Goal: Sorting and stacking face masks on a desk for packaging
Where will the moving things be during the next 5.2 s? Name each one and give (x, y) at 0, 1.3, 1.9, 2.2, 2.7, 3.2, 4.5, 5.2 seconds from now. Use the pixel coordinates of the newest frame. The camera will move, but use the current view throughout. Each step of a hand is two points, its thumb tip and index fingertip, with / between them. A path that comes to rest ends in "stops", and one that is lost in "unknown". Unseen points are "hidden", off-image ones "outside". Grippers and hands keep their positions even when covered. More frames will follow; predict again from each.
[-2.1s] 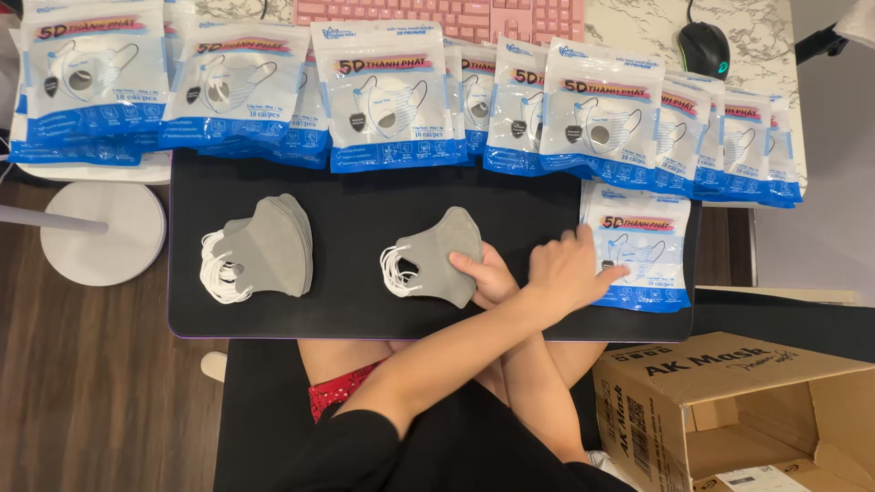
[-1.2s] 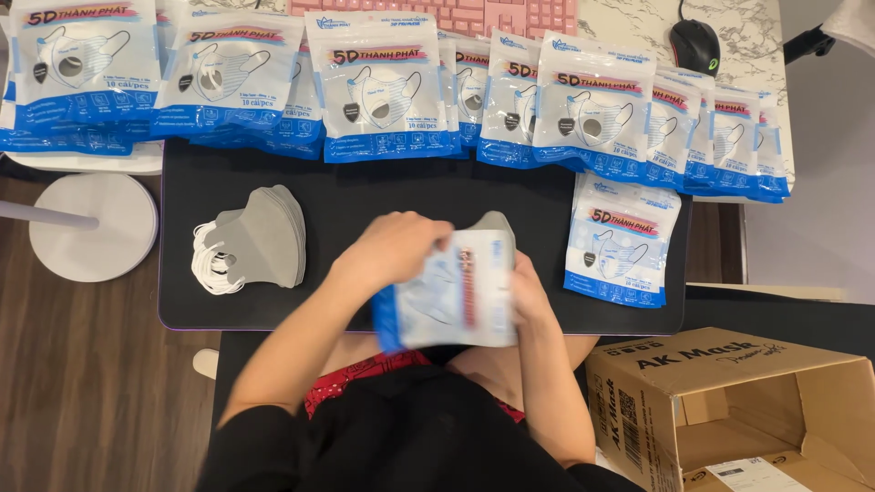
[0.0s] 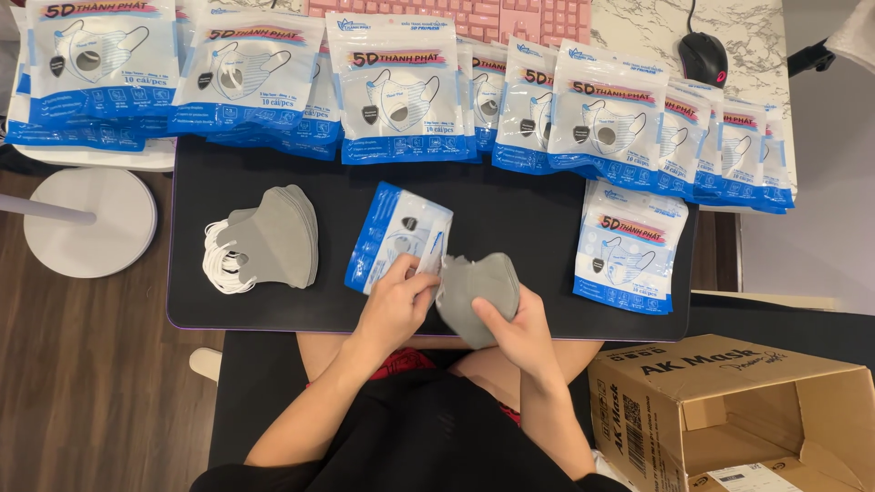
blue and white mask pouch: (401, 243) (433, 254) (446, 259) (449, 258) (462, 282) (464, 317) (458, 303) (453, 303)
left hand: (429, 285)/(437, 285) (466, 312)/(487, 299) (488, 327)/(497, 317) (477, 318)/(489, 308) (450, 331)/(482, 284) (431, 308)/(444, 296) (420, 287)/(419, 297) (426, 285)/(425, 295)
right hand: (478, 300)/(478, 297) (461, 290)/(476, 302) (465, 300)/(468, 274) (464, 295)/(461, 266) (467, 297)/(481, 268) (509, 319)/(506, 308) (495, 290)/(495, 295) (472, 287)/(477, 294)

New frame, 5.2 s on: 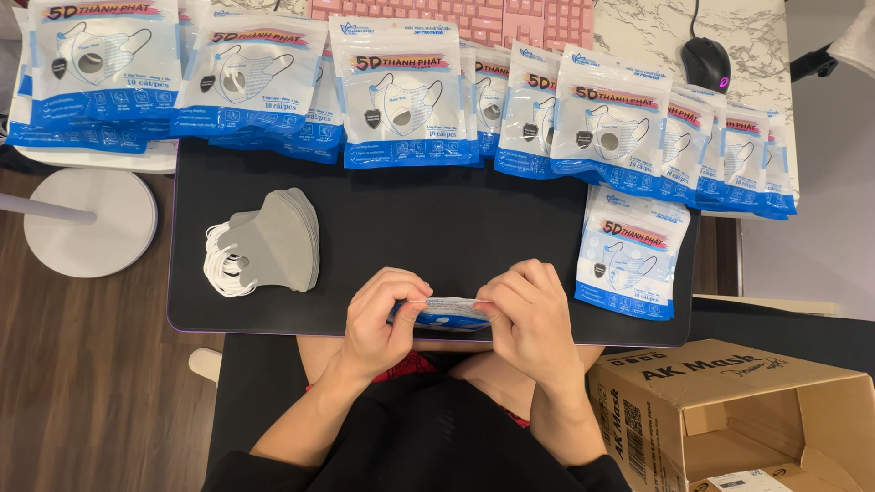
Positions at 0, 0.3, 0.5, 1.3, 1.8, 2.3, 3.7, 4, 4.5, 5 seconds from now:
blue and white mask pouch: (451, 313) (445, 318) (444, 319) (435, 329) (437, 273) (527, 137) (498, 107) stops
grey face mask: hidden hidden hidden hidden hidden hidden (284, 242) (287, 242) (281, 238) (426, 289)
left hand: (424, 296)/(423, 305) (428, 298)/(427, 305) (427, 300)/(426, 307) (447, 321)/(436, 322) (417, 307)/(420, 302) (468, 395)/(474, 369) (291, 237)/(248, 207) (291, 240)/(258, 215) (257, 243)/(251, 265) (418, 270)/(412, 243)
right hand: (471, 298)/(476, 305) (452, 303)/(461, 308) (451, 303)/(459, 310) (446, 311)/(445, 313) (409, 377)/(486, 324) (514, 196)/(552, 165) (473, 251)/(441, 244) (470, 251)/(440, 244) (469, 245)/(437, 240) (497, 234)/(443, 239)

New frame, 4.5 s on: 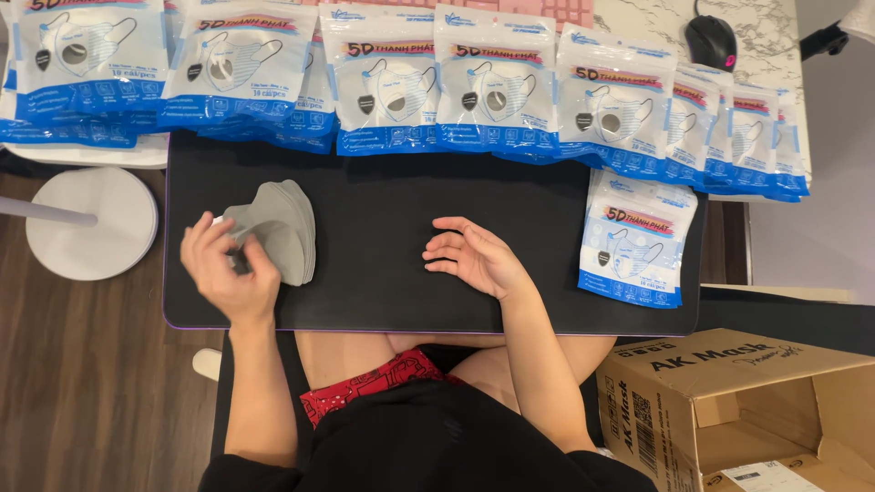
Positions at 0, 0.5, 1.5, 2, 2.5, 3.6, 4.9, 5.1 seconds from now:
grey face mask: (273, 225) (423, 273) (450, 246) (453, 246) (454, 246) hidden hidden hidden
grey face mask: hidden (272, 227) (272, 227) (286, 221) (283, 221) (450, 247) stops
left hand: (248, 230)/(242, 253) (414, 253)/(407, 225) (395, 236)/(391, 222) (269, 204)/(250, 199) (263, 208)/(244, 201) (439, 219)/(441, 206) (472, 332)/(469, 338) unknown
right hand: (467, 229)/(435, 224) (497, 218)/(441, 224) (465, 227)/(436, 211) (477, 224)/(442, 209) (475, 224)/(441, 210) (491, 209)/(452, 205) (456, 238)/(443, 215) (454, 243)/(439, 214)

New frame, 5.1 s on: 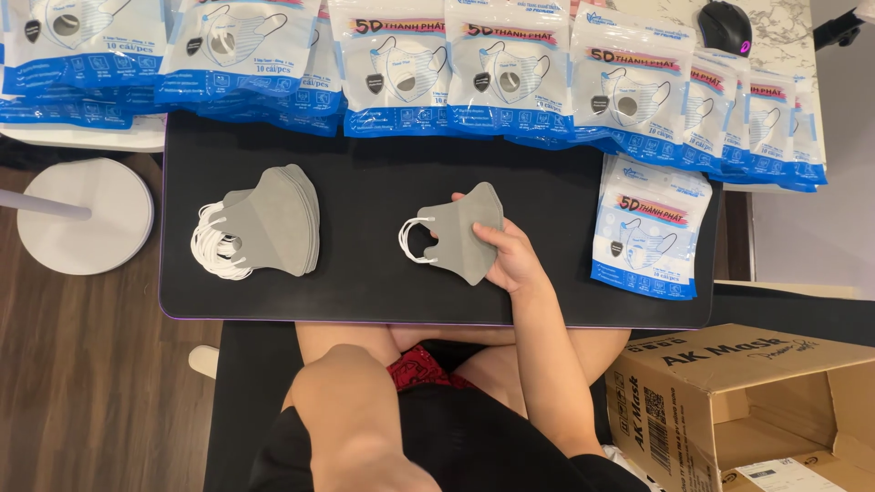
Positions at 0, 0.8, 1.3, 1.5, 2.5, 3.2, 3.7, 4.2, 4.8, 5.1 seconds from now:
grey face mask: (267, 223) (267, 223) (278, 221) (277, 221) (351, 248) (474, 239) (471, 239) (462, 236) stops
right hand: (468, 229)/(453, 199) (467, 231)/(451, 200) (471, 230)/(455, 201) (470, 230)/(455, 201) (471, 227)/(455, 203) (488, 215)/(464, 208) (474, 227)/(463, 209) stops

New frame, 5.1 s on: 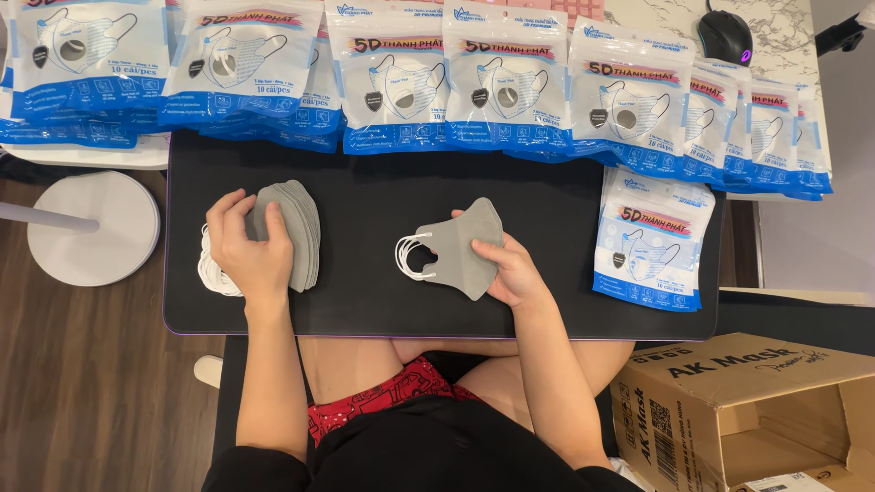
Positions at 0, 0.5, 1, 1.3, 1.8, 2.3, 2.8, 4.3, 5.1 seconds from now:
grey face mask: (461, 250) (461, 250) (481, 237) hidden hidden hidden hidden hidden hidden
grey face mask: (282, 234) (281, 234) (433, 260) (474, 254) (476, 254) (469, 254) (465, 251) (466, 252) hidden
grey face mask: hidden hidden (269, 244) (269, 244) (269, 244) (269, 244) (287, 236) (287, 248) (470, 256)
left hand: (268, 202)/(256, 199) (258, 205)/(255, 209) (412, 224)/(410, 202) (469, 215)/(474, 205) (473, 217)/(474, 207) (320, 198)/(313, 183) (272, 208)/(276, 192) (253, 214)/(253, 220) (468, 227)/(471, 210)
right hand: (469, 242)/(455, 215) (470, 242)/(455, 215) (478, 246)/(466, 225) (489, 231)/(474, 223) (477, 243)/(466, 225) (470, 242)/(460, 220) (474, 240)/(462, 221) (473, 240)/(459, 222) (481, 243)/(471, 231)

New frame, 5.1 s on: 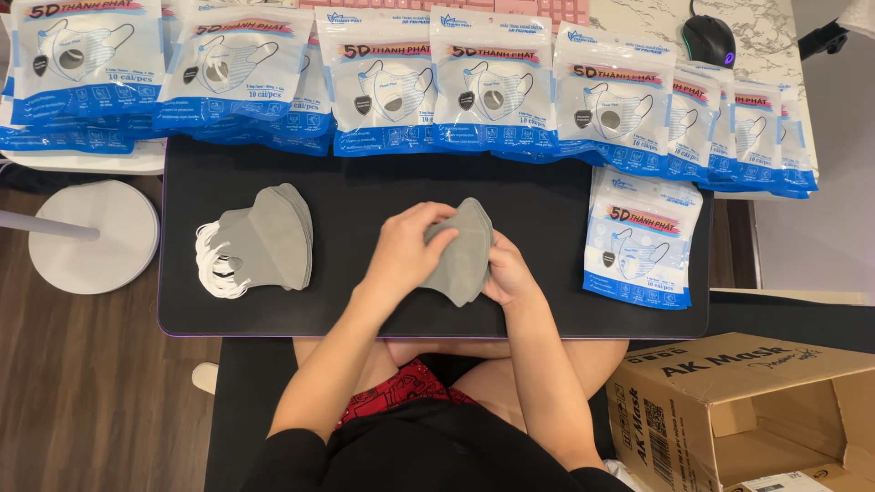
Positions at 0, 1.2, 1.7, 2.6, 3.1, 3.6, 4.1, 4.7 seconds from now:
grey face mask: (455, 256) (453, 249) (451, 248) (451, 249) (452, 249) (474, 234) hidden hidden
grey face mask: (264, 241) (264, 241) (277, 235) (277, 237) (273, 241) (437, 263) (466, 250) (454, 249)
left hand: (453, 228)/(456, 211) (298, 204)/(296, 191) (252, 216)/(252, 210) (255, 217)/(251, 209) (240, 221)/(238, 231) (416, 236)/(417, 218) (452, 222)/(454, 211) (403, 217)/(397, 200)
right hand: (470, 245)/(460, 233) (460, 243)/(451, 212) (460, 245)/(449, 212) (459, 246)/(449, 214) (460, 246)/(449, 214) (465, 246)/(455, 224) (493, 225)/(463, 218) (460, 243)/(453, 215)

